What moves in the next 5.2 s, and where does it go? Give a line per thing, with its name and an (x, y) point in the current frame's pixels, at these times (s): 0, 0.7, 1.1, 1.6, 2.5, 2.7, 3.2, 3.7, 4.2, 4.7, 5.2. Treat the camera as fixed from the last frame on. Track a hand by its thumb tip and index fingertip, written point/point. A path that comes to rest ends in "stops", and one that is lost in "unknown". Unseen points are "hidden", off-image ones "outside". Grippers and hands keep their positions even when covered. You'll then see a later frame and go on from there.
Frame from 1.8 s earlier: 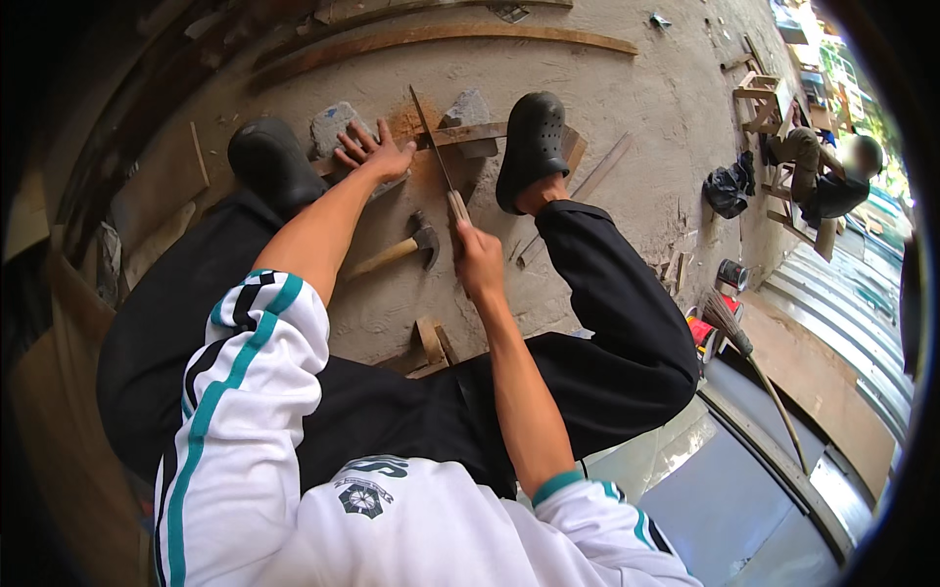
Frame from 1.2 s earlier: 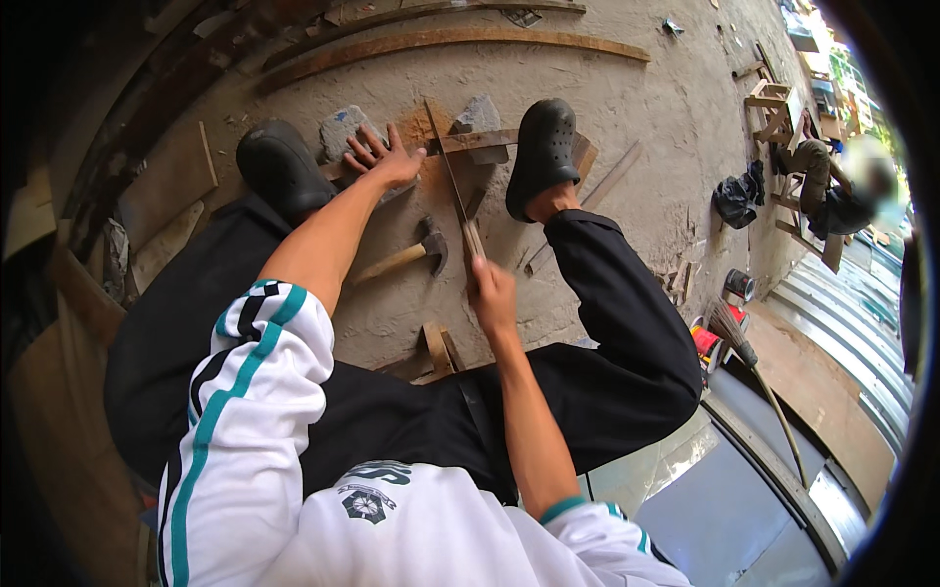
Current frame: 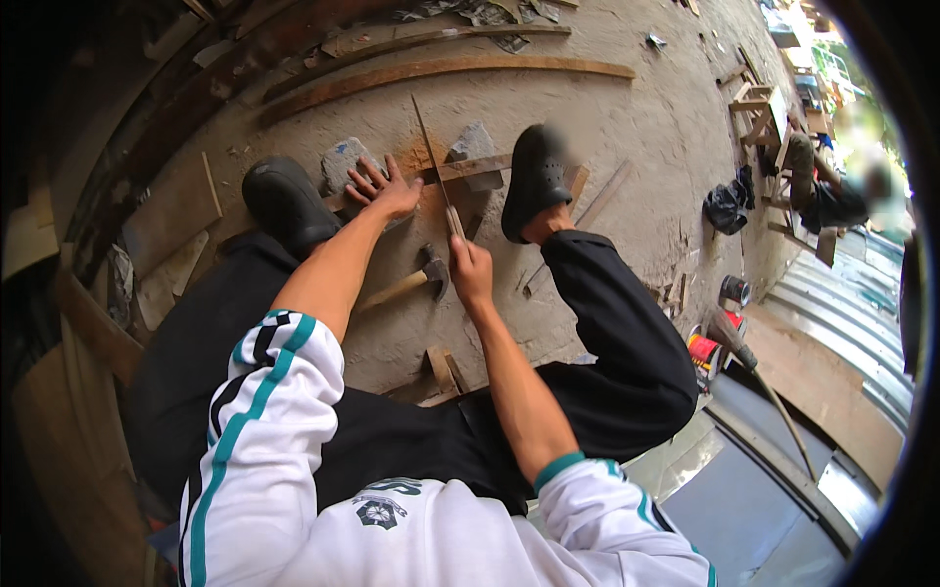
hand saw with wooden handle: (444, 191) (519, 318) (554, 287) (519, 292) (486, 282) (480, 278) (484, 280) (471, 271) (465, 264) (463, 256) (458, 245)
short narrow wooden strip: (436, 173) (420, 168) (402, 180) (416, 177) (415, 172) (412, 171) (416, 173) (411, 176) stops
left hand: (421, 181)/(385, 154) (403, 177)/(369, 149) (434, 219)/(438, 171) (430, 207)/(433, 171) (414, 165)/(409, 157) (407, 154)/(398, 150) (409, 204)/(390, 162) (388, 197)/(391, 177) (390, 187)/(394, 173) (394, 184)/(389, 183) (394, 187)/(388, 190)
right hand: (456, 238)/(452, 260) (538, 354)/(521, 377) (561, 349)/(537, 374) (522, 341)/(514, 358) (499, 335)/(493, 351) (498, 333)/(492, 350) (501, 331)/(495, 348) (489, 323)/(487, 346) (483, 320)/(477, 346) (484, 307)/(478, 337) (479, 292)/(476, 325)

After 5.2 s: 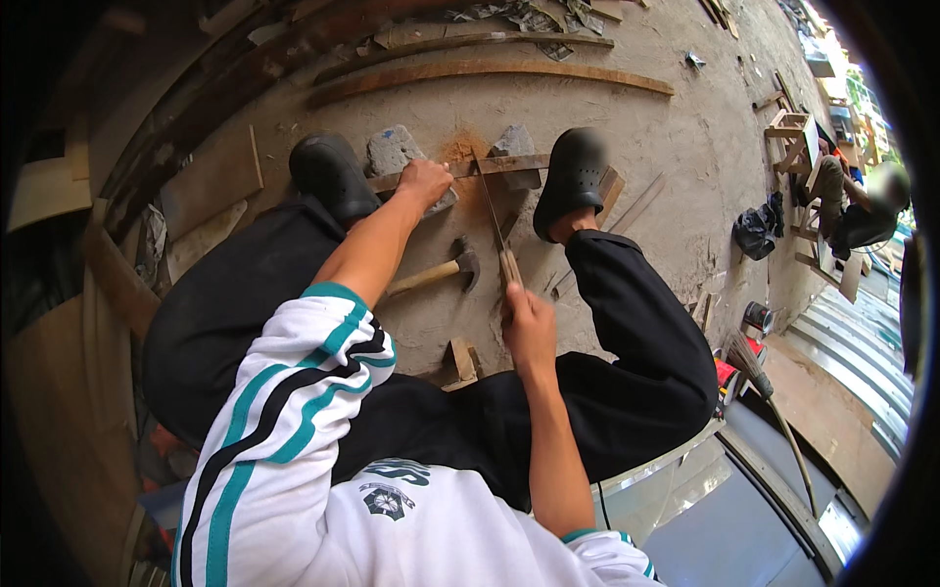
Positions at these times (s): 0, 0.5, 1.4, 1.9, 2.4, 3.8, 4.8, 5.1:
hand saw with wooden handle: (498, 235) (499, 237) (507, 253) (500, 240) (498, 230) (502, 261) (510, 277) (499, 232)
left hand: (440, 178)/(434, 181) (443, 176)/(435, 177) (441, 176)/(436, 177) (441, 178)/(436, 177) (443, 182)/(439, 178) (432, 189)/(433, 182) (430, 177)/(439, 159) (434, 180)/(443, 164)
right hand: (513, 282)/(507, 314) (513, 284)/(508, 317) (522, 303)/(515, 336) (515, 286)/(510, 318) (508, 276)/(505, 306) (514, 308)/(509, 340) (519, 327)/(514, 349) (502, 266)/(497, 290)

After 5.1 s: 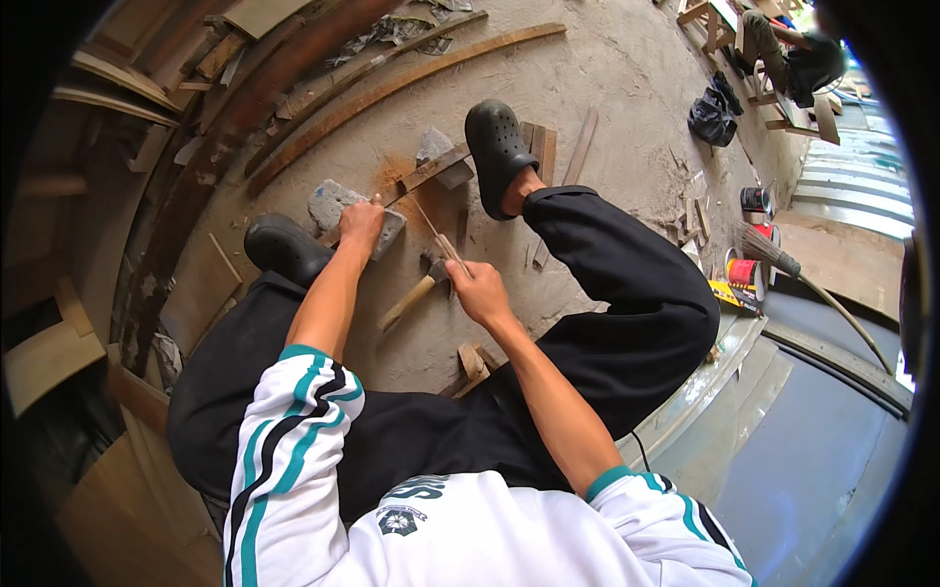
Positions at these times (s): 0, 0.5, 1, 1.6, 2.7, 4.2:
hand saw with wooden handle: (436, 233) (432, 229) (426, 215) (421, 213) (421, 203) (443, 240)
right hand: (451, 263)/(460, 286) (448, 260)/(453, 278) (458, 253)/(464, 278) (445, 241)/(442, 266) (444, 239)/(465, 275) (469, 282)/(487, 318)

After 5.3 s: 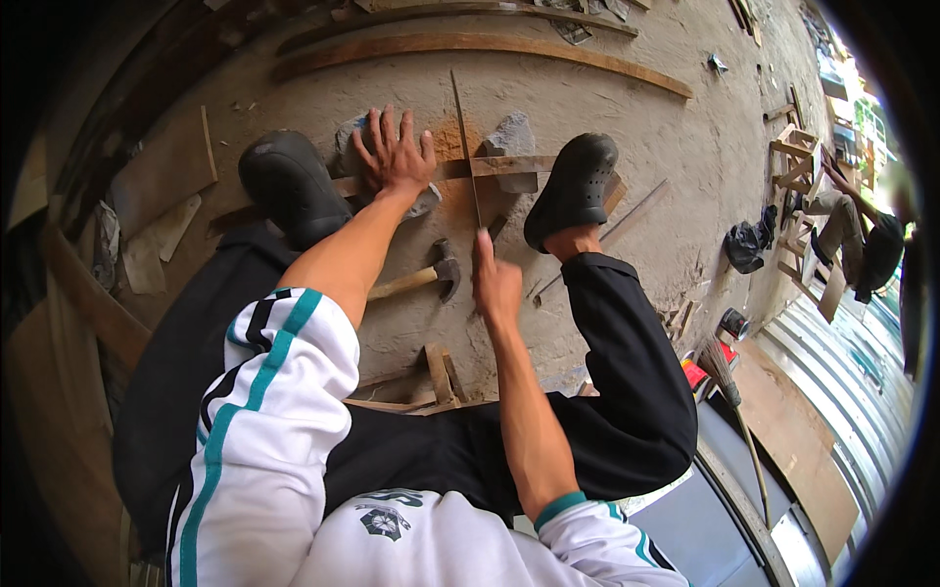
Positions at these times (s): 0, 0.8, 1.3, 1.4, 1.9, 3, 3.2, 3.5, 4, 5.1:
hand saw with wooden handle: (473, 183) (471, 220) (474, 230) (475, 221) (473, 236) (475, 220) (475, 167) (477, 211) (477, 181) (476, 237)
right hand: (484, 237)/(477, 285) (481, 273)/(471, 314) (484, 285)/(477, 324) (484, 278)/(479, 320) (478, 294)/(474, 336) (486, 272)/(482, 317) (484, 215)/(480, 265) (492, 259)/(487, 307) (492, 231)/(482, 280) (489, 288)/(482, 328)

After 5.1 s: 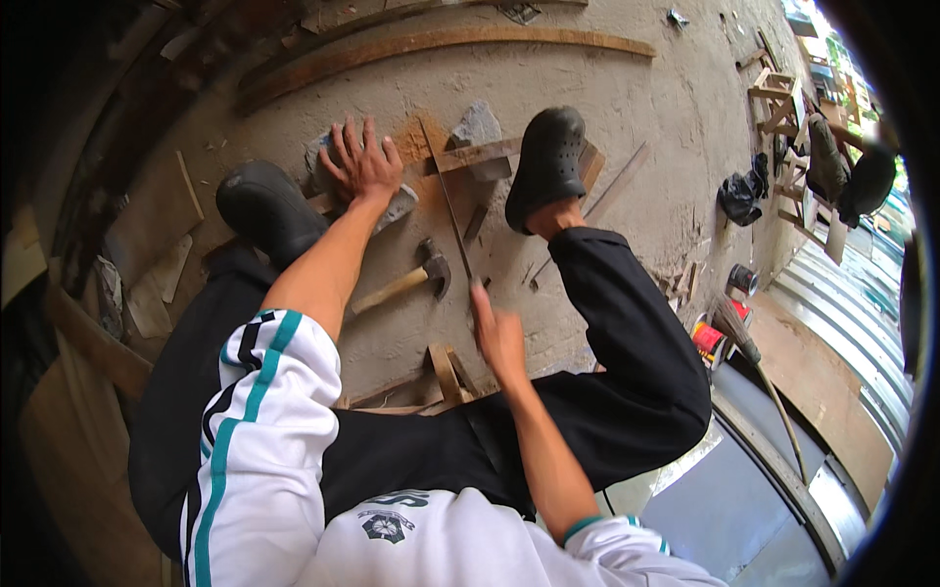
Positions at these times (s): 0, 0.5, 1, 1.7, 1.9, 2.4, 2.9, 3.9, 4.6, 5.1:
hand saw with wooden handle: (458, 235) (463, 255) (463, 230) (454, 214) (469, 260) (496, 280) (473, 236) (483, 271) (472, 248) (482, 291)
right hand: (477, 283)/(478, 325) (482, 299)/(483, 340) (486, 280)/(492, 329) (468, 259)/(471, 296) (487, 302)/(478, 341) (490, 324)/(496, 334) (496, 282)/(485, 306) (507, 313)/(500, 346) (499, 295)/(493, 330) (507, 336)/(501, 371)

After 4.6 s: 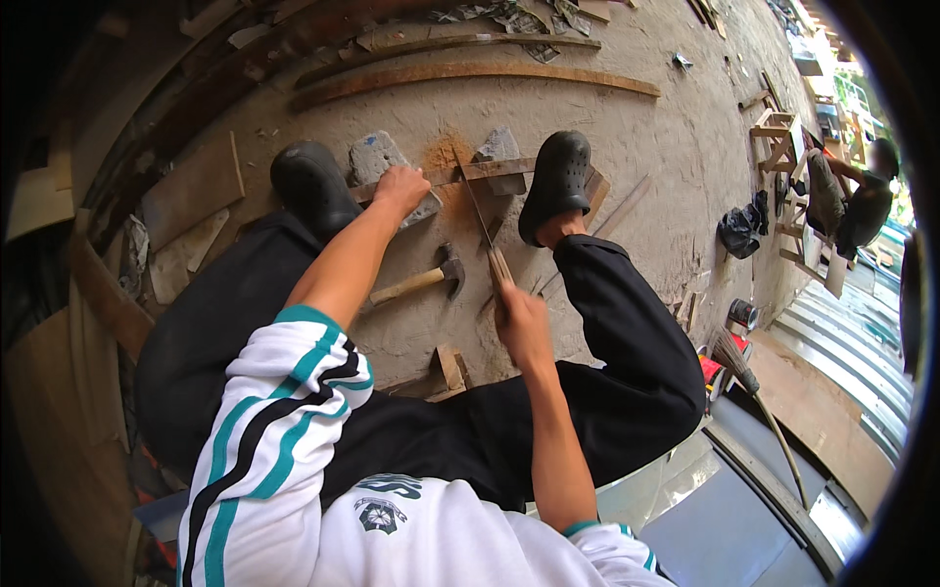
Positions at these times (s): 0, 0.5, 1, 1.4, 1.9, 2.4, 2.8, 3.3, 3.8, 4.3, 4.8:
hand saw with wooden handle: (488, 238) (494, 275) (493, 263) (502, 276) (498, 269) (499, 244) (497, 261) (494, 256) (496, 257) (484, 230) (480, 215)
right hand: (509, 280)/(501, 314) (514, 315)/(506, 352) (511, 308)/(505, 344) (517, 321)/(512, 359) (515, 310)/(509, 347) (515, 287)/(509, 323) (514, 303)/(508, 336) (514, 301)/(504, 333) (507, 282)/(501, 321) (497, 272)/(490, 305) (493, 253)/(488, 286)

